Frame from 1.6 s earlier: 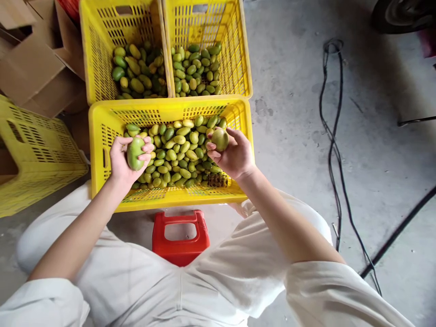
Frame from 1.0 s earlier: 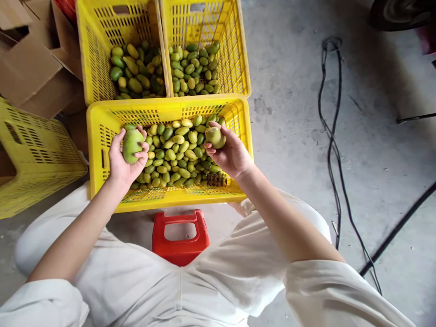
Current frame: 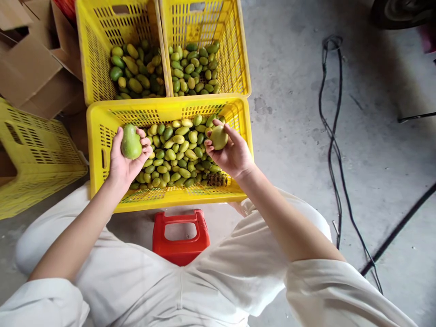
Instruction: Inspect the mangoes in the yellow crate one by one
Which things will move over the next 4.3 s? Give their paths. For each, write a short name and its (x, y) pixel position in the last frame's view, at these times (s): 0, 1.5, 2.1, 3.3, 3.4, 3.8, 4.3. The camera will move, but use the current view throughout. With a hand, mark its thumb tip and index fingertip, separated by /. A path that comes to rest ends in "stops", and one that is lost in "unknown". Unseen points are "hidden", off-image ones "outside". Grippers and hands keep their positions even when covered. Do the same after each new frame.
large green mango: (131, 143) (136, 145) (135, 146) (140, 154) (137, 155) (144, 149) (134, 145)
left hand: (121, 119)/(131, 122) (127, 128)/(140, 130) (128, 128)/(134, 134) (134, 139)/(141, 139) (137, 140)/(142, 140) (139, 134)/(145, 132) (126, 128)/(142, 132)
right hand: (218, 119)/(215, 123) (216, 119)/(211, 126) (222, 118)/(213, 130) (225, 118)/(214, 128) (224, 116)/(214, 129) (217, 122)/(211, 131) (217, 120)/(207, 128)

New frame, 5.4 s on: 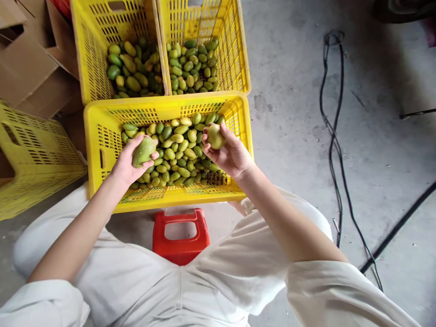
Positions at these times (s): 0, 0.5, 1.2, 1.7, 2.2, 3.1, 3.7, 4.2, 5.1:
large green mango: (144, 151) (154, 151) (140, 152) (142, 149) (148, 146) (126, 148) (116, 152) (124, 152) (137, 143)
small yellow-green mango: (216, 136) (215, 138) (215, 139) (212, 136) (220, 140) (226, 158) (212, 115) hidden hidden
left hand: (145, 131)/(145, 139) (151, 137)/(154, 139) (141, 133)/(148, 142) (140, 126)/(147, 139) (148, 134)/(149, 136) (122, 128)/(128, 135) (112, 143)/(113, 139) (119, 144)/(122, 140) (130, 122)/(136, 123)
right hand: (216, 120)/(211, 127) (216, 121)/(211, 124) (216, 121)/(211, 127) (215, 120)/(209, 123) (221, 121)/(215, 129) (222, 142)/(222, 148) (213, 109)/(214, 106) (197, 170)/(202, 170) (201, 182)/(198, 185)

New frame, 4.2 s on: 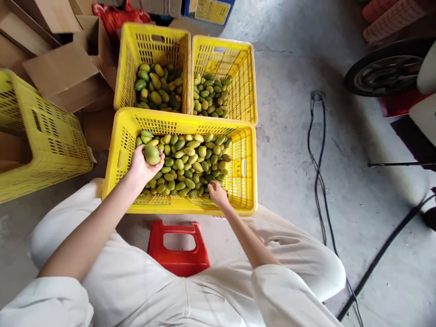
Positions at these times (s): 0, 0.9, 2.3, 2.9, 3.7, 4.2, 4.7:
long pale yellow mango: hidden hidden (176, 157) (158, 185) (164, 187) (166, 175) (170, 159)
small dark green mango: hidden hidden hidden hidden hidden (208, 174) (242, 163)
left hand: (147, 146)/(153, 143) (154, 129)/(158, 131) (182, 157)/(177, 154) (161, 187)/(158, 179) (167, 187)/(163, 179) (171, 172)/(162, 173) (170, 151)/(161, 153)
right hand: (207, 182)/(213, 183) (206, 194)/(203, 197) (207, 196)/(205, 197) (198, 194)/(201, 189) (196, 194)/(197, 191) (212, 173)/(199, 178) (247, 163)/(242, 160)

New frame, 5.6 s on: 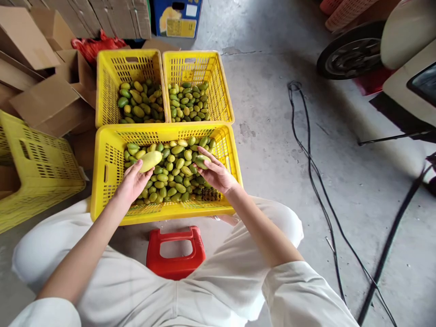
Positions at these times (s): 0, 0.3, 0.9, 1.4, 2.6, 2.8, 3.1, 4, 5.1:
long pale yellow mango: (150, 161) (139, 167) (153, 161) (140, 172) (152, 168) (152, 168) (147, 168) (150, 173) (145, 177)
left hand: (144, 156)/(143, 156) (132, 149)/(144, 159) (152, 163)/(148, 156) (140, 156)/(144, 164) (150, 163)/(154, 161) (156, 167)/(154, 164) (154, 166)/(150, 163) (163, 176)/(153, 166) (148, 156)/(152, 169)
right hand: (203, 162)/(200, 151) (208, 152)/(203, 155) (209, 147)/(204, 156) (206, 150)/(200, 157) (201, 157)/(203, 153) (206, 151)/(204, 158) (205, 157)/(207, 159) (198, 163)/(200, 159) (202, 160)/(202, 157)

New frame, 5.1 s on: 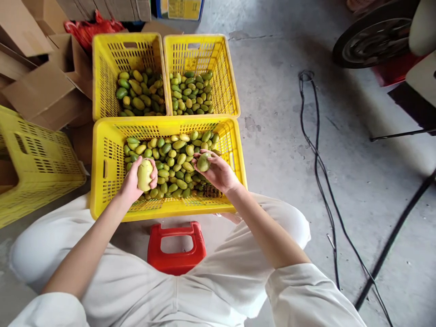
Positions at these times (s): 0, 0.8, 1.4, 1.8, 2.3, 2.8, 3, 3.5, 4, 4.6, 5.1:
long pale yellow mango: (144, 174) (142, 178) (153, 174) (146, 176) (149, 168) (142, 169) (141, 169) (146, 169) (146, 168) (142, 169) (158, 172)
small dark green mango: (203, 163) (205, 164) (217, 164) (208, 155) (214, 163) (214, 169) (213, 166) (209, 166) (207, 159) (213, 166) (202, 161)
left hand: (147, 153)/(151, 166) (149, 164)/(147, 167) (148, 164)/(157, 160) (154, 174)/(148, 166) (145, 161)/(147, 156) (151, 163)/(146, 161) (146, 156)/(146, 157) (151, 161)/(150, 160) (145, 155)/(150, 157) (149, 164)/(145, 157) (158, 167)/(157, 163)
right hand: (205, 156)/(205, 153) (207, 158)/(207, 153) (212, 146)/(213, 155) (207, 152)/(210, 151) (211, 147)/(208, 151) (203, 158)/(209, 159) (203, 157)/(206, 155) (202, 158)/(199, 155) (208, 153)/(207, 147) (203, 157)/(207, 153) (203, 158)/(201, 153)

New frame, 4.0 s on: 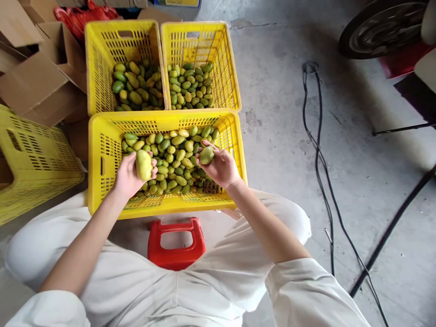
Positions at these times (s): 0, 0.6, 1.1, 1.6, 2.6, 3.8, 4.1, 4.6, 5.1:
long pale yellow mango: (143, 165) (139, 167) (156, 169) (142, 170) (143, 170) (154, 167) (147, 171) (150, 170) (145, 171)
small dark green mango: (206, 155) (213, 162) (201, 158) (212, 162) (210, 164) (198, 162) (207, 165) (201, 162) (208, 165)
left hand: (142, 151)/(147, 154) (146, 161)/(143, 154) (156, 164)/(155, 160) (150, 160)/(150, 157) (154, 165)/(150, 160) (154, 163)/(154, 159) (159, 172)/(154, 162) (149, 159)/(155, 161) (148, 153)/(147, 160)
right hand: (208, 149)/(207, 143) (203, 154)/(207, 149) (202, 155)/(200, 149) (204, 153)/(207, 158) (201, 157)/(200, 159) (195, 161)/(196, 155) (195, 160)/(202, 157) (200, 155)/(198, 154) (196, 157)/(200, 156)

